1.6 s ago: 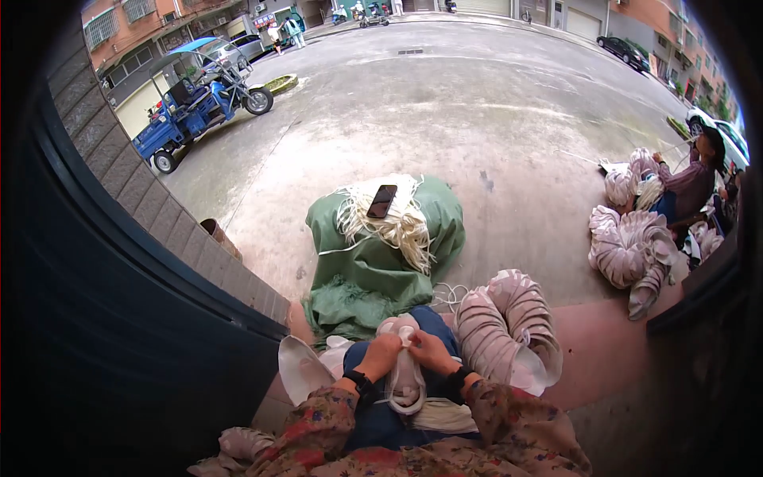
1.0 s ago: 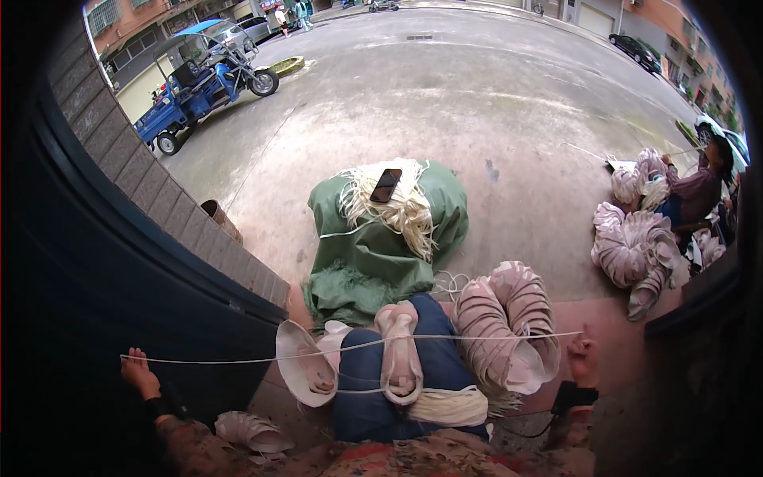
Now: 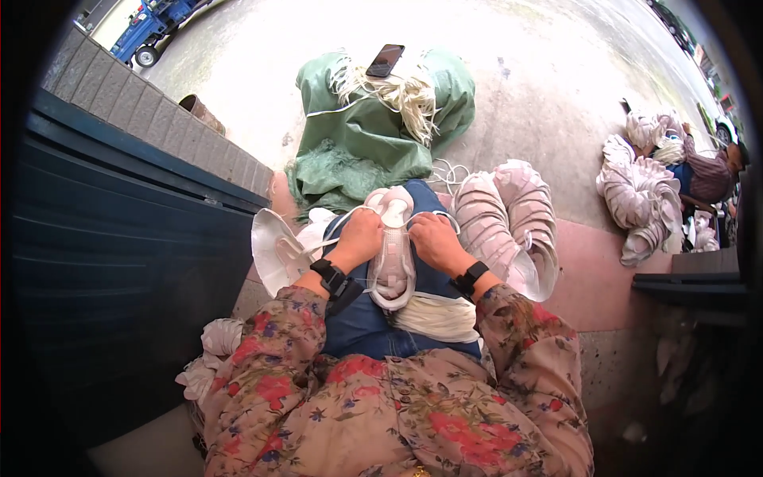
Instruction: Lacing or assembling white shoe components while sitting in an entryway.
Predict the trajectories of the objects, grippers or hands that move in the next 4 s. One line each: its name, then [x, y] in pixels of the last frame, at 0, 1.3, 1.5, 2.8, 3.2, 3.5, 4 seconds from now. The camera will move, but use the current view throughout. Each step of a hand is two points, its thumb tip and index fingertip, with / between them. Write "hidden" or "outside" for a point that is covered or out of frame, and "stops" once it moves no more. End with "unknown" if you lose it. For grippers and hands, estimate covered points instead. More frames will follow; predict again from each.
left hand: [380, 230]/[378, 231] [380, 233]/[376, 233] [389, 241]/[378, 235] [381, 237]/[385, 234] [397, 232]/[397, 230] [408, 235]/[407, 232] [410, 229]/[408, 223]

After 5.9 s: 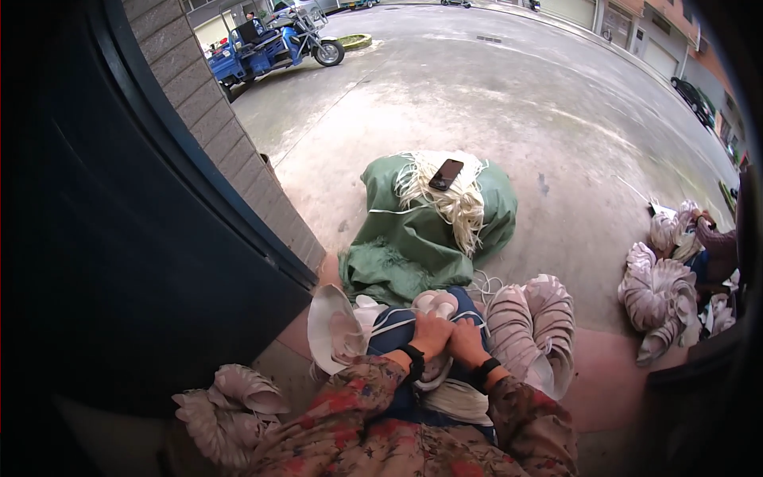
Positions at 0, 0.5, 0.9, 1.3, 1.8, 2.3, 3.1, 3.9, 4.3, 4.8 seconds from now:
white shoelace: [446, 318] [445, 323] [444, 319] [445, 321] [445, 324] [439, 326] [428, 327] [440, 339] [447, 331] [439, 331]
left hand: [447, 329]/[449, 331] [441, 337]/[440, 336] [441, 327]/[439, 328] [441, 330]/[440, 329] [441, 331]/[443, 331] [432, 352]/[430, 350] [423, 333]/[425, 329] [433, 351]/[440, 340] [477, 393]/[483, 385] [439, 335]/[435, 338]
right hand: [448, 338]/[452, 334] [450, 339]/[451, 338] [450, 323]/[451, 327] [451, 324]/[451, 326] [450, 338]/[453, 332] [451, 339]/[453, 333] [431, 335]/[435, 335] [447, 358]/[449, 358] [469, 335]/[458, 339] [444, 336]/[439, 328]

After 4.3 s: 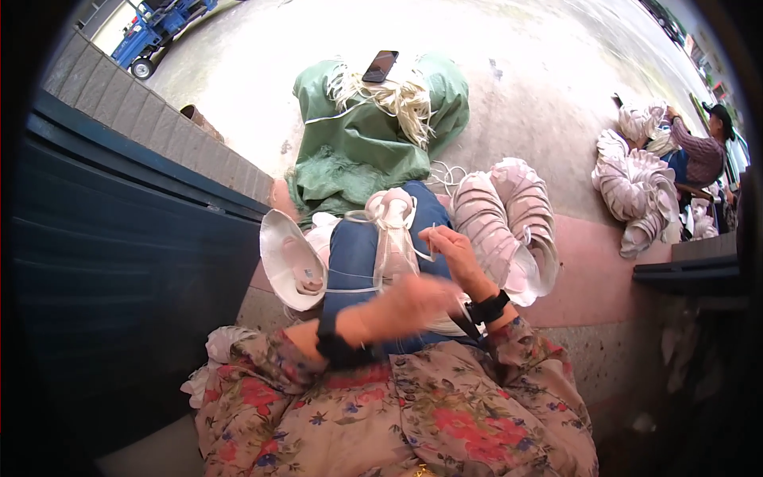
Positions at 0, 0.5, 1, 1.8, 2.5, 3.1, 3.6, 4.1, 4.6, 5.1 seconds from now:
white shoelace: [403, 234] [396, 234] [396, 232] [385, 238] [541, 254] [487, 254] [483, 256] [444, 250] [394, 234] [408, 245]
left hand: [453, 306]/[458, 294] [396, 240]/[393, 244] [382, 219]/[384, 212] [389, 213]/[395, 209] [400, 224]/[408, 214] [392, 222]/[399, 212] [398, 221]/[403, 210] [391, 220]/[404, 207] [369, 221]/[369, 222] [376, 228]/[376, 231]
right hand: [432, 233]/[421, 240] [403, 239]/[395, 231] [405, 236]/[393, 236] unknown

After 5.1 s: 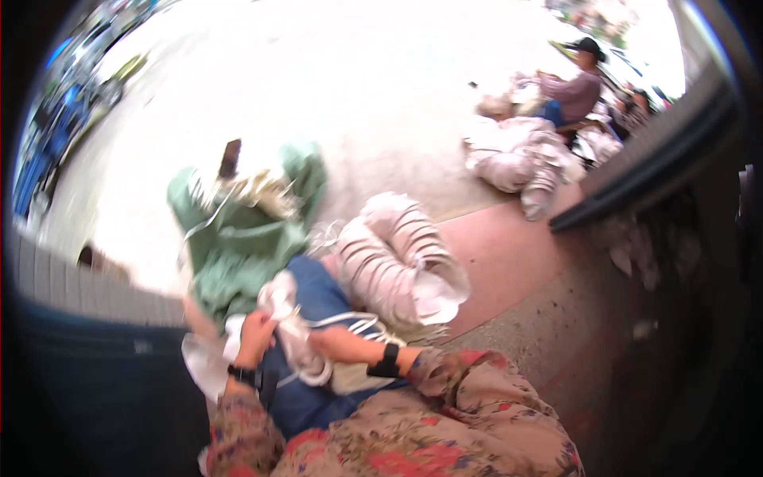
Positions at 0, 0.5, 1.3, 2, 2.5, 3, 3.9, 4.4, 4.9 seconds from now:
white shoelace: [312, 323] [321, 321] [226, 400] [244, 383] [255, 371] [282, 304] [299, 315] [297, 318] [302, 322]
left hand: [280, 319]/[281, 321] [281, 318]/[280, 316] [282, 313]/[286, 312] [285, 314]/[288, 314] [272, 310]/[272, 302] [272, 284]/[280, 290] unknown
right hand: [318, 346]/[322, 345] [305, 367]/[308, 364] unknown

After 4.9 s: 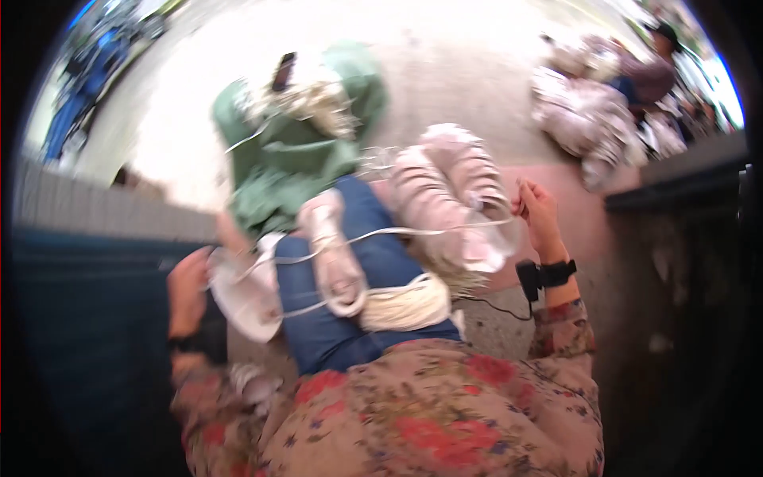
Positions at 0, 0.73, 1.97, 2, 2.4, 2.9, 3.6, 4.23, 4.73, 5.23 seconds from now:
white shoelace: [330, 247] [323, 239] [324, 241] [324, 241] [320, 242] [327, 239] [324, 234] [330, 246] [332, 268] [331, 253]
left hand: [205, 265]/[208, 253] [306, 256]/[307, 257] [321, 258]/[311, 260] [321, 259]/[311, 259] [308, 260]/[305, 259] [322, 245]/[319, 236] [316, 238]/[311, 238] [332, 226]/[332, 220] [354, 234]/[348, 221] [319, 237]/[323, 227]
right hand: [521, 187]/[513, 193] [351, 242]/[353, 240] [342, 252]/[347, 252] [341, 253]/[346, 252] [337, 253]/[340, 251] [335, 250]/[338, 249] [332, 255]/[331, 251] [406, 209]/[404, 204] [699, 265]/[706, 235] [656, 184]/[649, 172]

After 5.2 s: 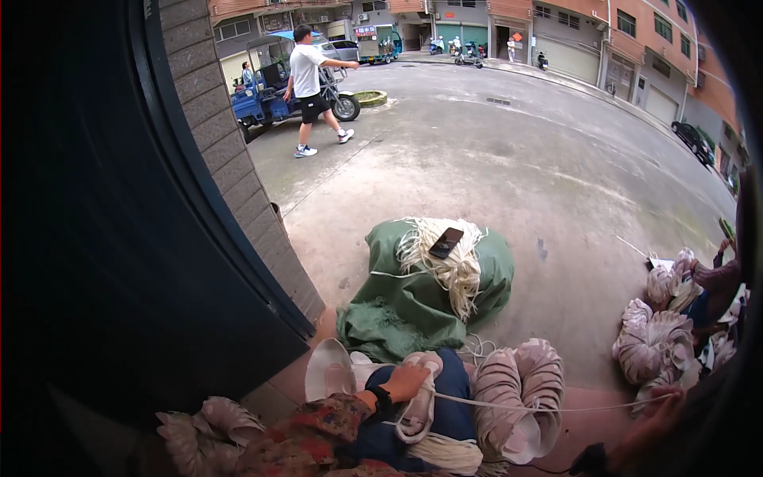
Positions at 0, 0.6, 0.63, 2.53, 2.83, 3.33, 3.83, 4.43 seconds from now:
white shoelace: [434, 394] [416, 379] [417, 377] [438, 392] [438, 385] [431, 387] [422, 389] [422, 386]
left hand: [419, 379]/[426, 373] [393, 375]/[391, 374] [388, 372]/[387, 370] [436, 381]/[437, 378] [430, 384]/[428, 386] [316, 294]/[316, 300] [389, 384]/[389, 390] [402, 388]/[402, 388]
right hand: [674, 395]/[672, 388] [415, 411]/[420, 410] [413, 408]/[417, 408] [705, 306]/[701, 339] [633, 281]/[618, 288] [625, 361]/[617, 372] [437, 408]/[437, 408] [438, 400]/[438, 397]

